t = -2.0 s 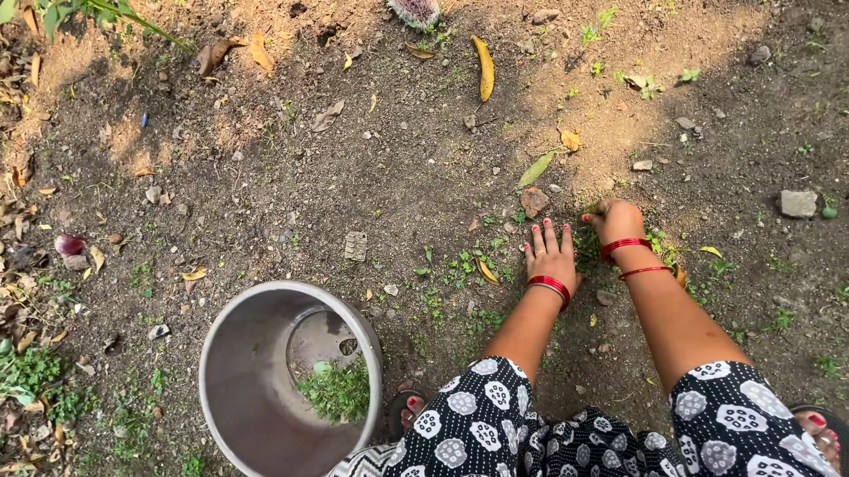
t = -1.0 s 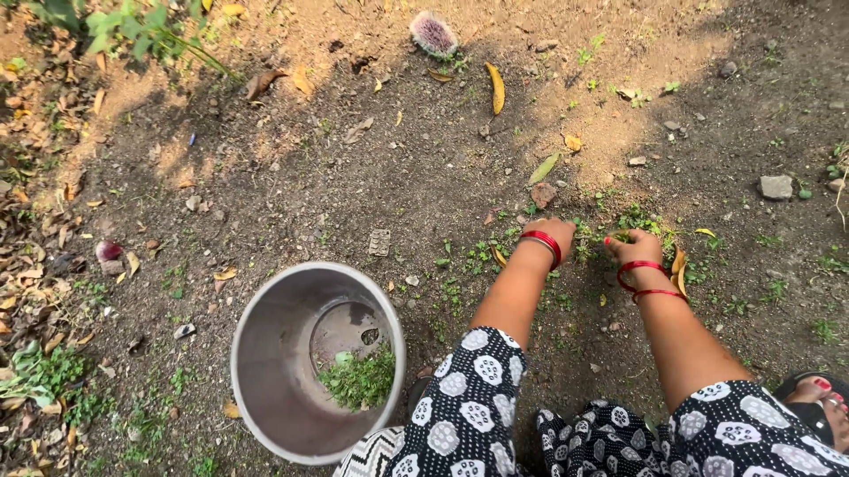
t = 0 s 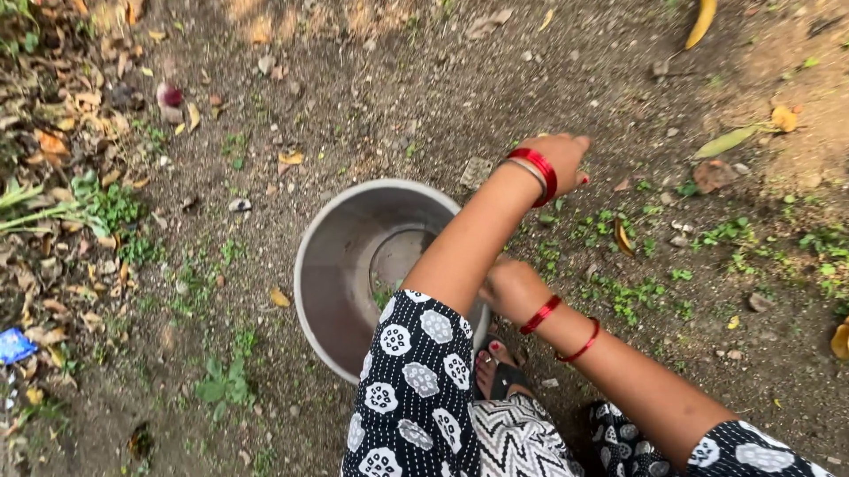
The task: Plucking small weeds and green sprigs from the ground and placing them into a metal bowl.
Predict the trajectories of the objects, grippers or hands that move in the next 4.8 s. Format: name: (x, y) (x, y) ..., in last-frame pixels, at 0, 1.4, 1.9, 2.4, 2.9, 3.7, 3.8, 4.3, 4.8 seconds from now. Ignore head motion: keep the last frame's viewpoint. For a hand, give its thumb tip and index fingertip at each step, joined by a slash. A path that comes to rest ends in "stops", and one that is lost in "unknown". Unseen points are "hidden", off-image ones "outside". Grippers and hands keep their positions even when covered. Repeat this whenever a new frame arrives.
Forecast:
grey round tub: (385, 278) (581, 241) stops
left hand: (585, 177)/(580, 147) (666, 270)/(715, 229) (722, 380)/(732, 357) (753, 369)/(777, 313) (742, 379)/(766, 305) (738, 371)/(764, 300) stops
right hand: (479, 288)/(474, 269) (708, 230)/(700, 216) outside outside outside (834, 282)/(844, 271) (834, 276)/(838, 269) (831, 288)/(831, 279) (815, 286)/(818, 279)

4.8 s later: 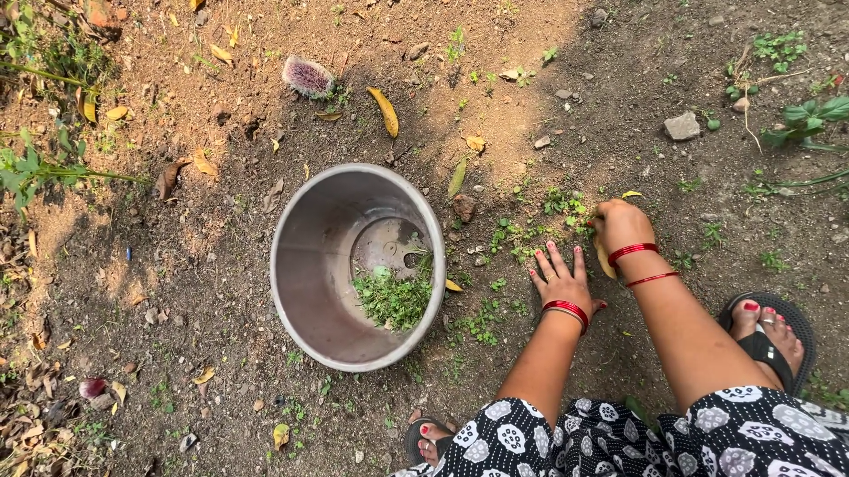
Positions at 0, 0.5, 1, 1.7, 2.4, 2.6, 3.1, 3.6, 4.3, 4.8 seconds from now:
bunch of green weed sprigs: (584, 215) (576, 218) (577, 222) (575, 214) (584, 216) (576, 210) (431, 270) (401, 286) stops
left hand: (603, 303)/(576, 246) (603, 300)/(576, 244) (600, 302)/(573, 242) (606, 307)/(577, 244) (607, 305)/(577, 243) (596, 294)/(571, 242) (591, 281)/(578, 254) (550, 290)/(561, 277) (451, 327)/(454, 316) (488, 355)/(483, 316)
right hand: (596, 221)/(595, 215) (592, 231)/(584, 217) (586, 230)/(586, 225) (575, 218)/(572, 207) (581, 226)/(582, 224) (579, 223)/(580, 209) (441, 270)/(428, 260) (507, 228)/(494, 215) (529, 271)/(526, 257) (502, 284)/(494, 272)

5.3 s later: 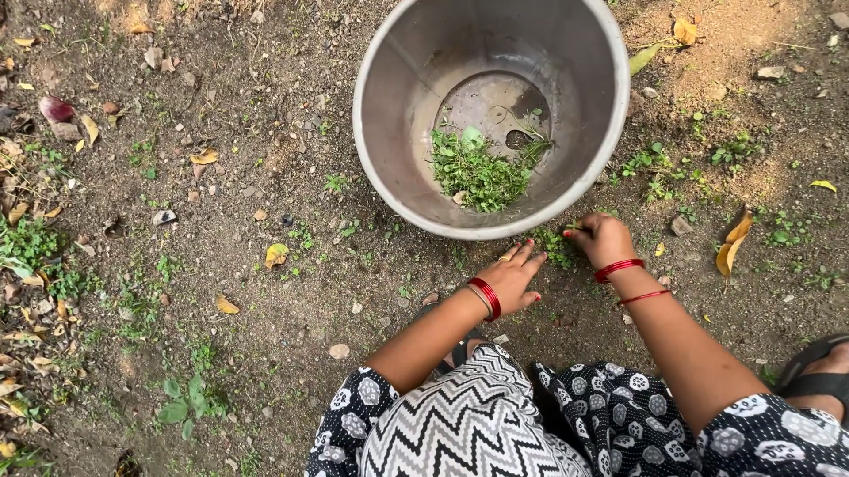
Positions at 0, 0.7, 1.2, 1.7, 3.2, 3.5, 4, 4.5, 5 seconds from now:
bunch of green weed sprigs: (556, 246) (556, 246) (556, 246) (559, 248) (586, 236) (565, 238) (543, 240) (549, 229) (542, 230)
left hand: (538, 298)/(543, 252) (532, 298)/(541, 253) (537, 302)/(551, 256) (541, 300)/(556, 256) (524, 285)/(542, 254) (524, 284)/(540, 252) (523, 290)/(540, 255) stops
right hand: (574, 234)/(579, 229) (556, 241)/(554, 232) (570, 249)/(561, 230) (562, 248)/(557, 237) (579, 244)/(575, 236) (567, 242)/(559, 230) (554, 243)/(549, 234) (554, 230)/(555, 220) (552, 227)/(545, 215)

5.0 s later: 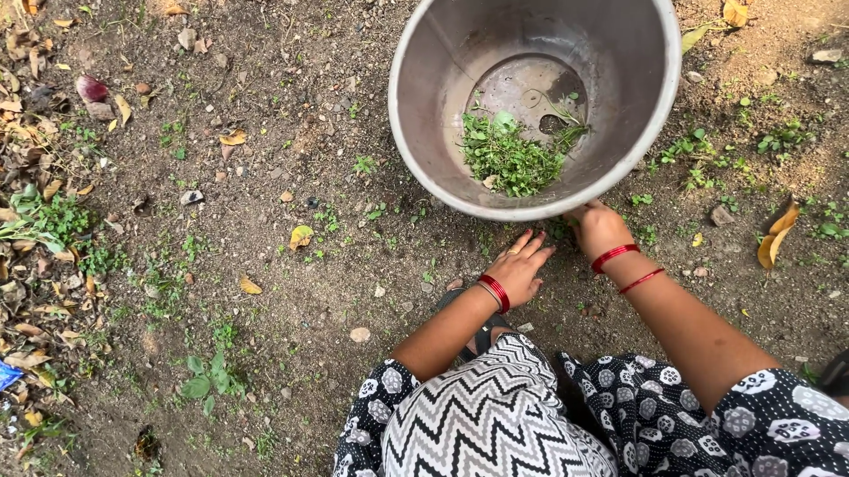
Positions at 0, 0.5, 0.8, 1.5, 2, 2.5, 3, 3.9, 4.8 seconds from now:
bunch of green weed sprigs: (565, 225) (554, 231) (556, 233) (542, 257) (537, 249) (597, 234) (542, 212) stops
left hand: (537, 283)/(552, 247) (537, 284)/(550, 247) (532, 278)/(545, 243) (526, 279)/(527, 263) (521, 268)/(526, 252) (547, 267)/(559, 254) (585, 291)/(604, 273) (595, 314)/(608, 296) (649, 284)/(659, 230)
right hand: (576, 223)/(570, 211) (560, 227)/(558, 219) (562, 230)/(568, 221) (550, 266)/(542, 246) (552, 254)/(546, 249) (581, 248)/(578, 243) (557, 202)/(533, 187) (649, 253)/(642, 244) (693, 239)/(693, 229)

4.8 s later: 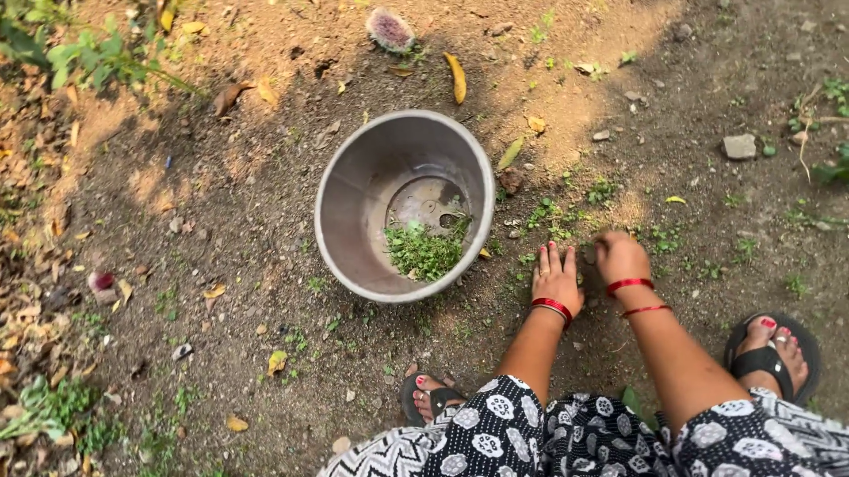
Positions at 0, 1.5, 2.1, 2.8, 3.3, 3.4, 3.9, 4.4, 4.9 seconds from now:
small tuft of green weeds: (562, 228) (562, 228) (567, 220) (574, 210) (568, 215) (569, 216) (555, 213) (568, 225) (547, 222)
left hand: (578, 292)/(567, 245) (584, 276)/(567, 239) (569, 273)/(552, 234) (569, 269)/(555, 228) (566, 268)/(557, 229) (564, 267)/(555, 229) (545, 254)/(537, 211) (541, 249)/(532, 219) (539, 253)/(525, 216)
right hand: (597, 246)/(595, 239) (569, 222)/(569, 217) (568, 235)/(569, 221) (573, 221)/(573, 214) (569, 220)/(567, 216) (566, 222)/(566, 218) (560, 228)/(556, 219) (566, 233)/(567, 225) (551, 238)/(548, 228)

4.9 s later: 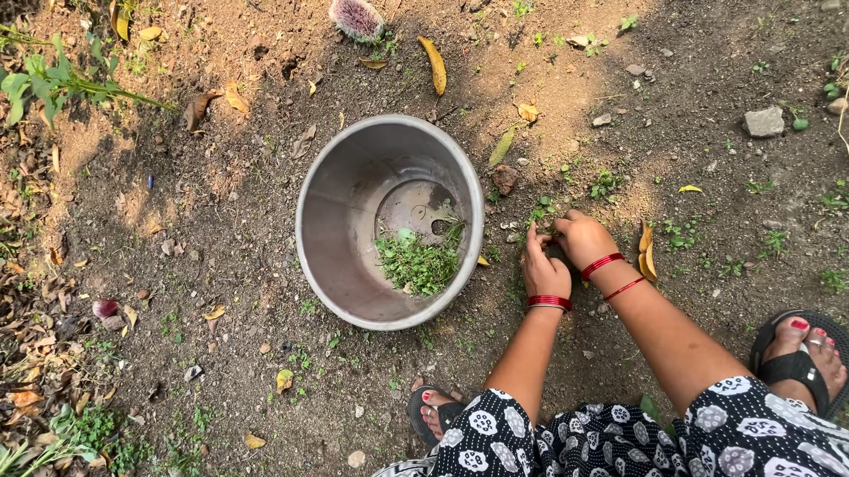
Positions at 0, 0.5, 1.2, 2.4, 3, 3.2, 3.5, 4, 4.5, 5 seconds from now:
small tuft of green weeds: (554, 233) (581, 221) (609, 211) (601, 203) (601, 206) (597, 207) (601, 199) (634, 202) (615, 214) (589, 217)
left hand: (550, 261)/(531, 222) (567, 260)/(555, 220) (606, 266)/(592, 220) (611, 270)/(592, 216) (599, 253)/(584, 201) (595, 250)/(580, 196) (592, 252)/(576, 201) (595, 258)/(586, 207) (597, 264)/(592, 213) (575, 268)/(570, 226)
right hand: (562, 241)/(557, 230) (571, 225)/(575, 221) (613, 216)/(613, 208) (604, 212)/(599, 188) (604, 216)/(600, 194) (602, 206)/(598, 197) (601, 199)/(605, 194) (621, 203)/(624, 199) (616, 222)/(614, 204) (585, 220)/(582, 212)

